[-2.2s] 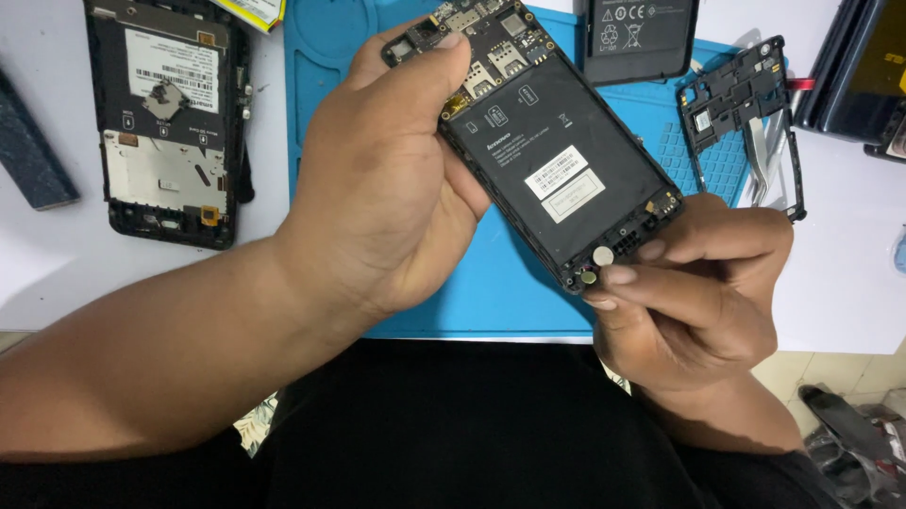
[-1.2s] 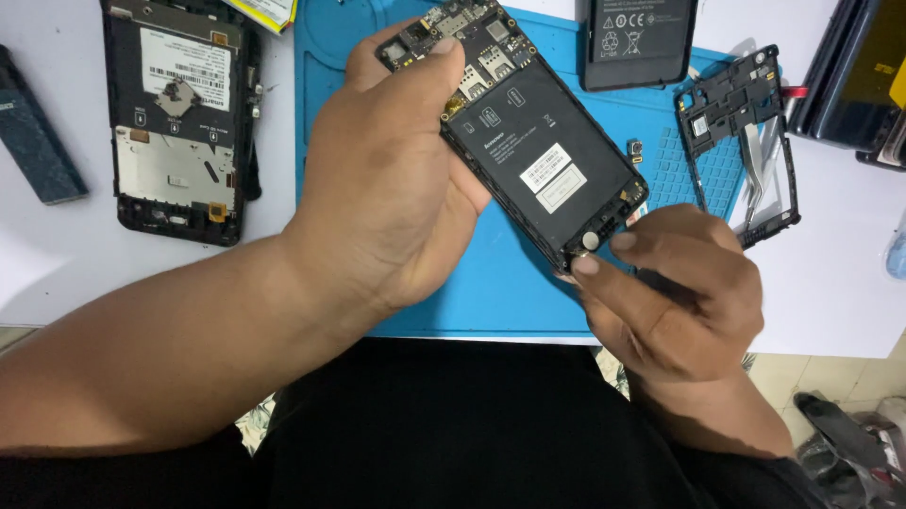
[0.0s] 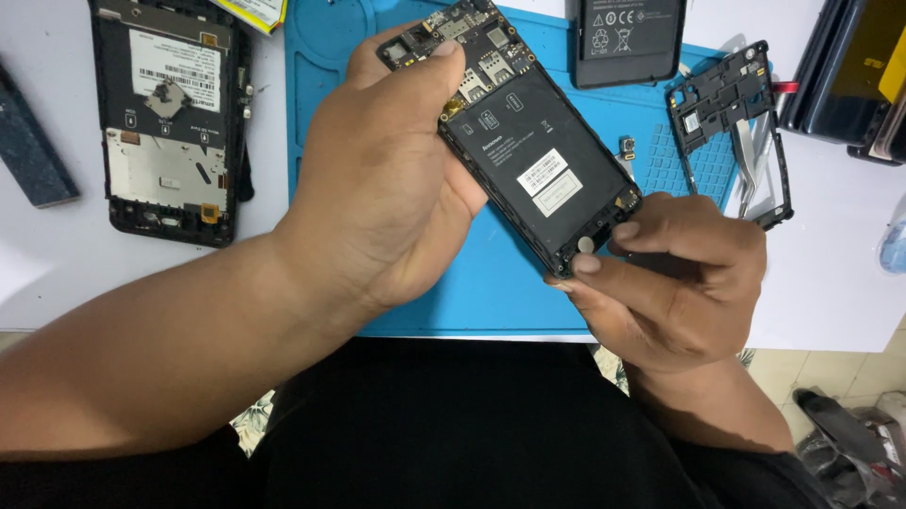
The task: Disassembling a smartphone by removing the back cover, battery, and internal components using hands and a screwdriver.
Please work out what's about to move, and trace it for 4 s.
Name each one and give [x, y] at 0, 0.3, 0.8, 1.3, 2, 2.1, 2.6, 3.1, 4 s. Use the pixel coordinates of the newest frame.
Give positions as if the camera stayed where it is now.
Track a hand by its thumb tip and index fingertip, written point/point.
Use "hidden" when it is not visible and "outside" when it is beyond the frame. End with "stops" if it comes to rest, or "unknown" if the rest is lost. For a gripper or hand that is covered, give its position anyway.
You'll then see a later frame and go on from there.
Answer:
opened smartphone with exposed circuit board: [512, 134] [515, 134] [513, 137] [538, 155] [553, 194] [560, 204] [570, 268] [561, 267] [605, 247]
small camera module: [627, 147] [627, 147] [627, 147] [627, 147] [625, 152] [624, 157] [640, 169] hidden hidden
left hand: [450, 49]/[449, 34] [449, 47]/[449, 36] [448, 48]/[441, 31] [505, 56]/[515, 50] [534, 70]/[543, 97] [529, 60]/[574, 99] [601, 207]/[606, 226] [604, 210]/[631, 210] [636, 173]/[663, 155]
right hand: [561, 279]/[587, 255] [565, 279]/[589, 263] [546, 284]/[595, 266] [707, 196]/[734, 175] [642, 166]/[652, 134] [642, 167]/[654, 147] [664, 172]/[671, 164] [620, 183]/[613, 172] [651, 217]/[646, 196]

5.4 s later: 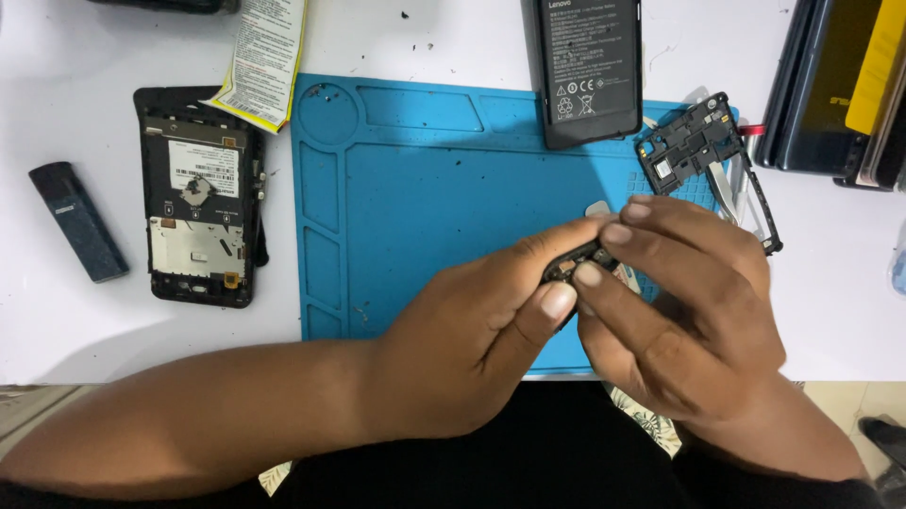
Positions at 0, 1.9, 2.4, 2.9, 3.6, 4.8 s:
opened smartphone with exposed circuit board: [573, 280] [539, 303] [537, 301] [541, 288] [552, 301] [555, 304]
left hand: [560, 297]/[589, 216] [515, 196]/[544, 220] [512, 194]/[542, 219] [506, 192]/[535, 170] [549, 241]/[575, 205] [552, 254]/[560, 225]

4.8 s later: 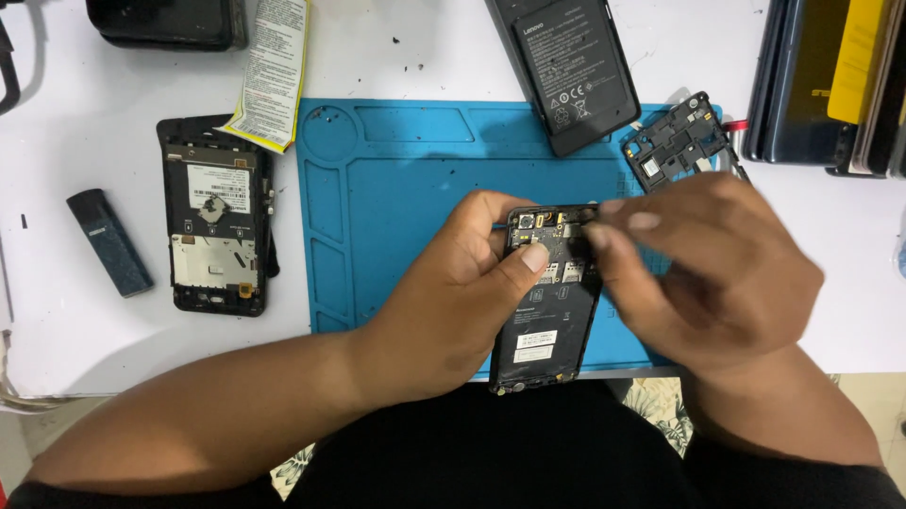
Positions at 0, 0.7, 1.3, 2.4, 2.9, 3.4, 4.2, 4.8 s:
opened smartphone with exposed circuit board: [546, 298] [546, 302] [544, 304] [558, 280] [532, 264] [546, 273] stops
small camera module: [527, 221] [528, 218] [527, 219] [518, 193] [490, 172] [512, 184] stops
black plastic phone midframe: [685, 148] [685, 148] [685, 148] [685, 148] [685, 148] [703, 173] [686, 210] [634, 257]
left hand: [540, 250]/[548, 224] [541, 250]/[547, 218] [541, 250]/[548, 218] [527, 228]/[536, 205] [506, 200]/[515, 180] [528, 225]/[536, 188] [475, 192]/[530, 183] [468, 198]/[521, 186]
right hand: [594, 224]/[633, 230] [584, 238]/[592, 234] [576, 253]/[565, 242] [723, 167]/[710, 140] [749, 124]/[754, 114] [664, 200]/[716, 102] [726, 133]/[742, 92] [649, 167]/[660, 157]

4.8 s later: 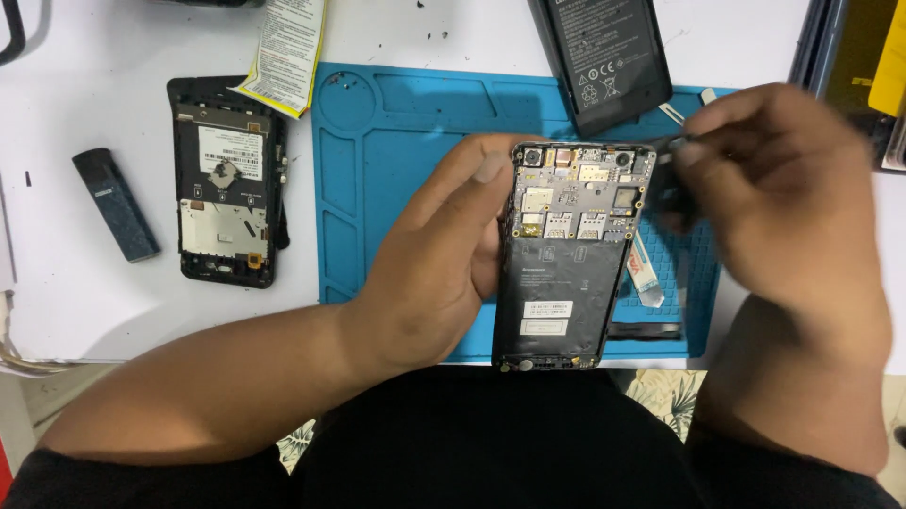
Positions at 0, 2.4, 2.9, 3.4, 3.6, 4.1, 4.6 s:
opened smartphone with exposed circuit board: [569, 256] [508, 209] [506, 208] [538, 251] [550, 278] [556, 285] [570, 277]
small camera module: [534, 157] [448, 111] [447, 109] hidden hidden hidden hidden
black plastic phone midframe: [671, 233] [607, 310] stops
silver screwdriver with red cap: hidden hidden hidden hidden [771, 158] [771, 158] [762, 175]
left hand: [494, 167]/[547, 159] [463, 124]/[477, 125] [462, 121]/[474, 124] [494, 134]/[537, 109] [545, 180]/[566, 189] [574, 214]/[581, 226] [581, 212]/[587, 230]

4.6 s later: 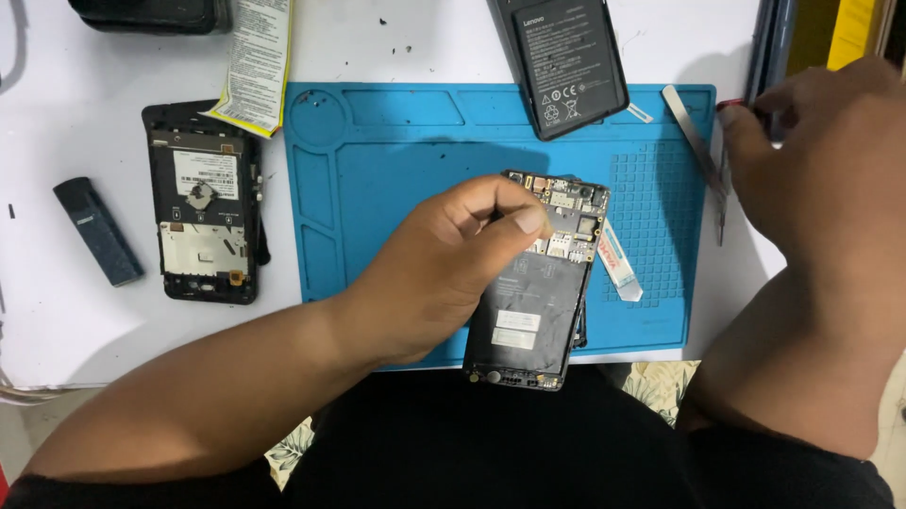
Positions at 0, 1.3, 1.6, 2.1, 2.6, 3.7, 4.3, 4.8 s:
small camera module: hidden [503, 173] [503, 176] [503, 176] hidden [534, 202] stops
silver screwdriver with red cap: [723, 170] [733, 289] [727, 287] [728, 283] [734, 257] [680, 202] [674, 200] [672, 202]
left hand: [541, 217]/[550, 233] [529, 215]/[548, 230] [528, 217]/[547, 231] [528, 218]/[551, 230] [515, 239]/[547, 175] [527, 236]/[563, 183] stops
right hand: [727, 99]/[759, 105] [665, 265]/[628, 251] [673, 277]/[629, 246] [691, 284]/[646, 245] [701, 271]/[661, 249] [671, 195]/[784, 166] [672, 197]/[746, 157] [664, 188]/[744, 160]

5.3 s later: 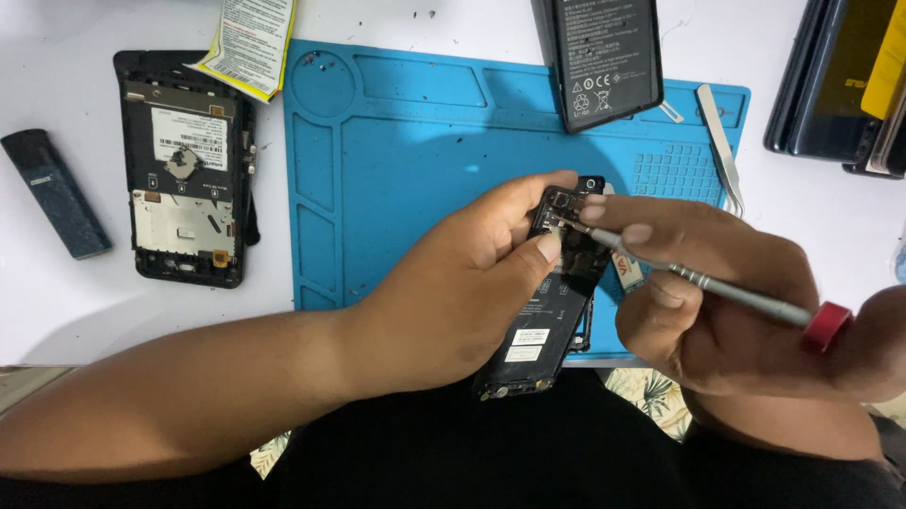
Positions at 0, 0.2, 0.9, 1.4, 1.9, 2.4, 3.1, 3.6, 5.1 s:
opened smartphone with exposed circuit board: [546, 294] [544, 293] [538, 293] [533, 290] [533, 292] [530, 294] [527, 294] [527, 294] [548, 288]
small camera module: [561, 199] [558, 200] [550, 200] [544, 196] [541, 198] hidden hidden hidden [544, 191]
silver screwdriver with red cap: [694, 277] [680, 280] [663, 269] [646, 242] [628, 239] [610, 242] [608, 235] [606, 232] [726, 200]
left hand: [556, 235]/[585, 179] [554, 237]/[588, 181] [552, 235]/[595, 190] [544, 231]/[579, 192] [539, 229]/[570, 191] [538, 229]/[574, 201] [539, 231]/[579, 205] [537, 230]/[574, 207] [542, 223]/[580, 188]
right hand: [645, 266]/[629, 222] [843, 300]/[630, 248] [621, 280]/[753, 297] [615, 255]/[730, 240] [593, 258]/[674, 249] [600, 257]/[644, 250] [589, 251]/[638, 238] [589, 250]/[638, 235] [657, 208]/[842, 172]

